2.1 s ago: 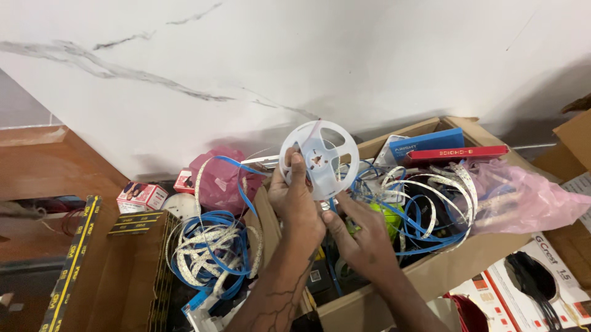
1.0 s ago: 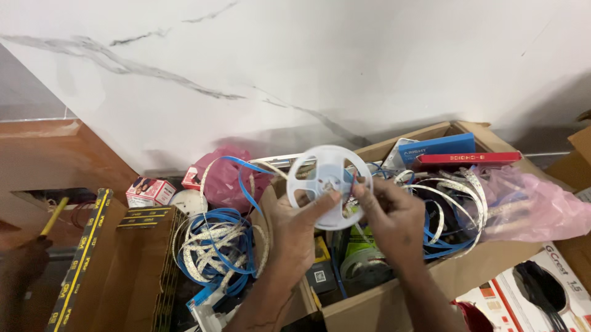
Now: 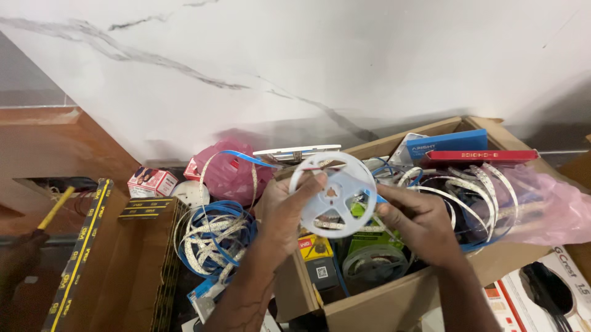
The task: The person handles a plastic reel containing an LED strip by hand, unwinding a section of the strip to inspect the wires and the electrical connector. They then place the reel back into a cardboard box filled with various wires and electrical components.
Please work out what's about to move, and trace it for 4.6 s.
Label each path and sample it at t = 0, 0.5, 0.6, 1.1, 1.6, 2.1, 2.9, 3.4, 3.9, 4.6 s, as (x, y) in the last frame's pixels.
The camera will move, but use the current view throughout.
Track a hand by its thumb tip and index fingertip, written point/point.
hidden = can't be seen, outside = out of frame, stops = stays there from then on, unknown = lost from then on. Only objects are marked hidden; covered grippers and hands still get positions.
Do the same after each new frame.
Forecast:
white plastic reel: (333, 194) (338, 184) (347, 198) (344, 210) (345, 208) (322, 179) (338, 215) (319, 176) (326, 175) (341, 228)
left hand: (320, 179)/(328, 177) (325, 192)/(332, 181) (318, 188)/(329, 184) (333, 185)/(339, 191) (333, 198)/(337, 202) (306, 174)/(313, 180) (328, 196)/(337, 186) (296, 168)/(304, 169) (302, 187)/(315, 169) (332, 196)/(341, 191)
right hand: (381, 209)/(374, 191) (360, 213)/(365, 193) (378, 203)/(375, 188) (378, 192)/(372, 185) (379, 222)/(379, 198) (359, 221)/(359, 209) (379, 203)/(368, 197) (343, 217)/(346, 206) (350, 213)/(352, 194) (364, 202)/(357, 210)

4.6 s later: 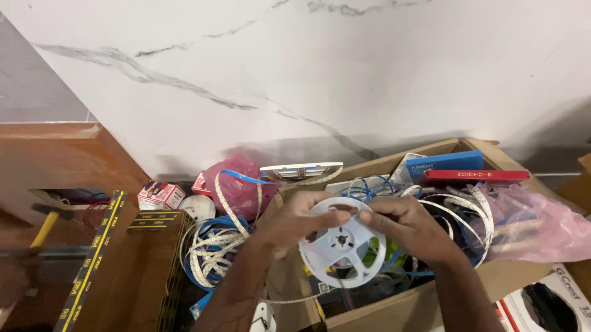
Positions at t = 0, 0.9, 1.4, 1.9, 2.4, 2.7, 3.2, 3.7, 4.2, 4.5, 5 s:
white plastic reel: (343, 242) (348, 227) (332, 193) (339, 229) (331, 200) (350, 221) (324, 193) (351, 221) (329, 199) (356, 215) (334, 180)
white and blue LED strip: (216, 251) (220, 249) (220, 251) (217, 254) (218, 255) (214, 255) (221, 253) (220, 252) (221, 253) (223, 249) (228, 250)
left hand: (334, 211)/(342, 207) (340, 213)/(344, 211) (326, 201)/(334, 194) (332, 206)/(338, 197) (310, 216)/(317, 201) (294, 205)/(327, 160) (289, 170)/(308, 178) (330, 206)/(342, 212) (310, 195)/(316, 188) (319, 216)/(341, 201) (319, 176)/(324, 178)
right hand: (364, 217)/(358, 225) (378, 212)/(373, 210) (356, 221)/(355, 213) (378, 207)/(368, 211) (362, 220)/(376, 196) (386, 208)/(380, 186) (368, 220)/(365, 207) (382, 219)/(375, 217) (353, 226)/(353, 211) (388, 213)/(381, 217) (374, 202)/(370, 220)

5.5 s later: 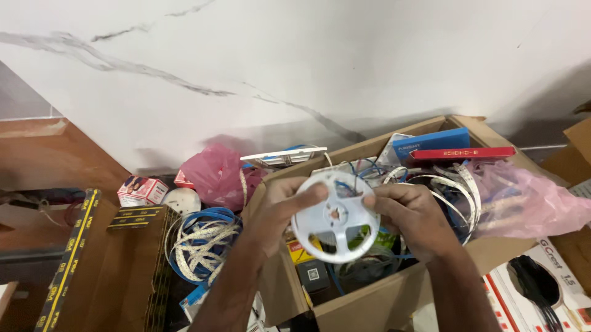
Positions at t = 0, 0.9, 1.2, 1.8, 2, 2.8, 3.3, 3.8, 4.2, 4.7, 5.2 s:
white plastic reel: (335, 216) (359, 238) (350, 199) (357, 224) (356, 204) (365, 195) (379, 221) (382, 187) (388, 227) (376, 181) (385, 223)
white and blue LED strip: (205, 245) (204, 248) (209, 250) (209, 249) (208, 248) (212, 247) (210, 243) (218, 244) (216, 241) (223, 237) (222, 240)
left hand: (328, 195)/(334, 194) (334, 208)/(339, 212) (337, 174)/(343, 178) (360, 193)/(362, 196) (350, 176)/(353, 181) (353, 176)/(358, 180) (371, 200)/(374, 202) (372, 181)/(378, 182) (383, 205)/(389, 204) (366, 176)/(366, 170) (387, 198)/(387, 197)
right hand: (370, 202)/(365, 208) (374, 211)/(367, 217) (381, 189)/(372, 189) (377, 213)/(368, 203) (392, 197)/(385, 186) (421, 192)/(396, 195) (412, 212)/(403, 205) (407, 220)/(405, 204) (426, 213)/(417, 218) (405, 218)/(403, 191) (441, 212)/(419, 216)

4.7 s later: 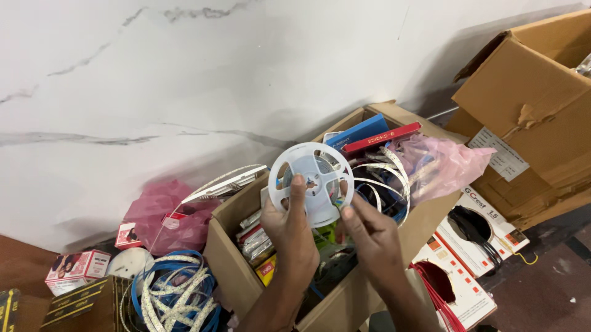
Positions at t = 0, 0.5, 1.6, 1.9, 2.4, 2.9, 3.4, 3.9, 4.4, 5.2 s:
white plastic reel: (311, 184) (331, 220) (329, 184) (346, 193) (328, 186) (341, 218) (330, 193) (334, 194) (335, 238) (335, 232)
white and blue LED strip: (174, 293) (175, 296) (176, 291) (177, 295) (182, 295) (180, 299) (185, 297) (184, 292) (173, 301) (178, 296)
left hand: (301, 183)/(301, 176) (325, 197)/(327, 195) (309, 174)/(318, 176) (335, 206)/(342, 200) (317, 172)/(322, 176) (332, 193)/(337, 198) (310, 178)/(317, 179) (323, 176)/(324, 178) (333, 208)/(335, 209) (333, 201)/(333, 206)
right hand: (345, 210)/(337, 186) (373, 194)/(358, 203) (362, 203)/(353, 192) (376, 188)/(365, 185) (376, 185)/(364, 200) (356, 189)/(347, 195) (359, 211)/(354, 195) (370, 187)/(360, 184) (359, 211)/(350, 209) (359, 205)/(348, 203)

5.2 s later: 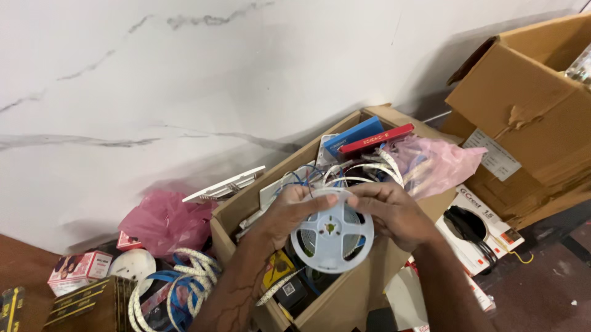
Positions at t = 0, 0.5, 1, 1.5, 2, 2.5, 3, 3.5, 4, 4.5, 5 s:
white plastic reel: (331, 230) (325, 193) (346, 226) (331, 201) (326, 197) (348, 244) (323, 212) (321, 191) (323, 211) (311, 200) (293, 179)
white and blue LED strip: (179, 291) (187, 289) (181, 288) (189, 287) (191, 282) (192, 286) (198, 287) (210, 286) (199, 298) (250, 296) (252, 301)
left hand: (329, 200)/(330, 205) (305, 182)/(312, 180) (338, 208)/(339, 210) (321, 186)/(329, 188) (313, 178)/(318, 181) (339, 216)/(341, 216) (322, 187)/(321, 191) (301, 180)/(309, 180) (321, 190)/(320, 191) (303, 192)/(306, 189) (286, 157)/(291, 159)
right hand: (355, 203)/(344, 202) (346, 204)/(342, 192) (361, 194)/(346, 198) (365, 196)/(350, 187) (368, 198)/(354, 194) (361, 209)/(349, 210) (370, 192)/(357, 183) (346, 210)/(350, 191) (356, 185)/(344, 182) (347, 184)/(338, 181) (340, 184)/(325, 167)

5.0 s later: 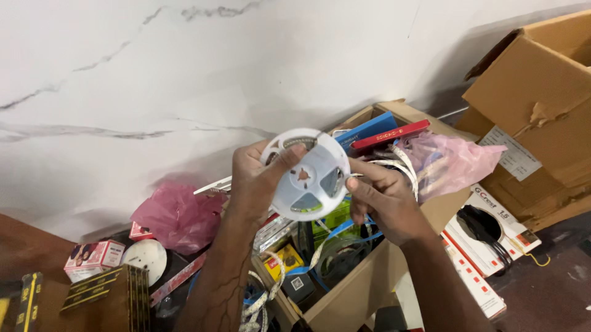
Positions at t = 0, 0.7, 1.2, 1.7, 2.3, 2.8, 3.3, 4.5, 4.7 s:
white plastic reel: (305, 174) (309, 197) (124, 138) (121, 150) (268, 197) (274, 186) (308, 185) (333, 216) (312, 179)
white and blue LED strip: (262, 295) (259, 292) (226, 265) (338, 101) (380, 139) (397, 151) (420, 168) (421, 175) (417, 177)
left hand: (298, 153)/(303, 154) (315, 169)/(313, 168) (41, 135)/(94, 111) (55, 117)/(94, 92) (263, 168)/(272, 161) (265, 159)/(272, 156) (309, 162)/(309, 158) (319, 198)/(321, 198) (298, 173)/(302, 171)
right hand: (352, 180)/(338, 163) (363, 171)/(347, 158) (297, 145)/(298, 150) (396, 110)/(394, 100) (494, 48)/(484, 51) unknown

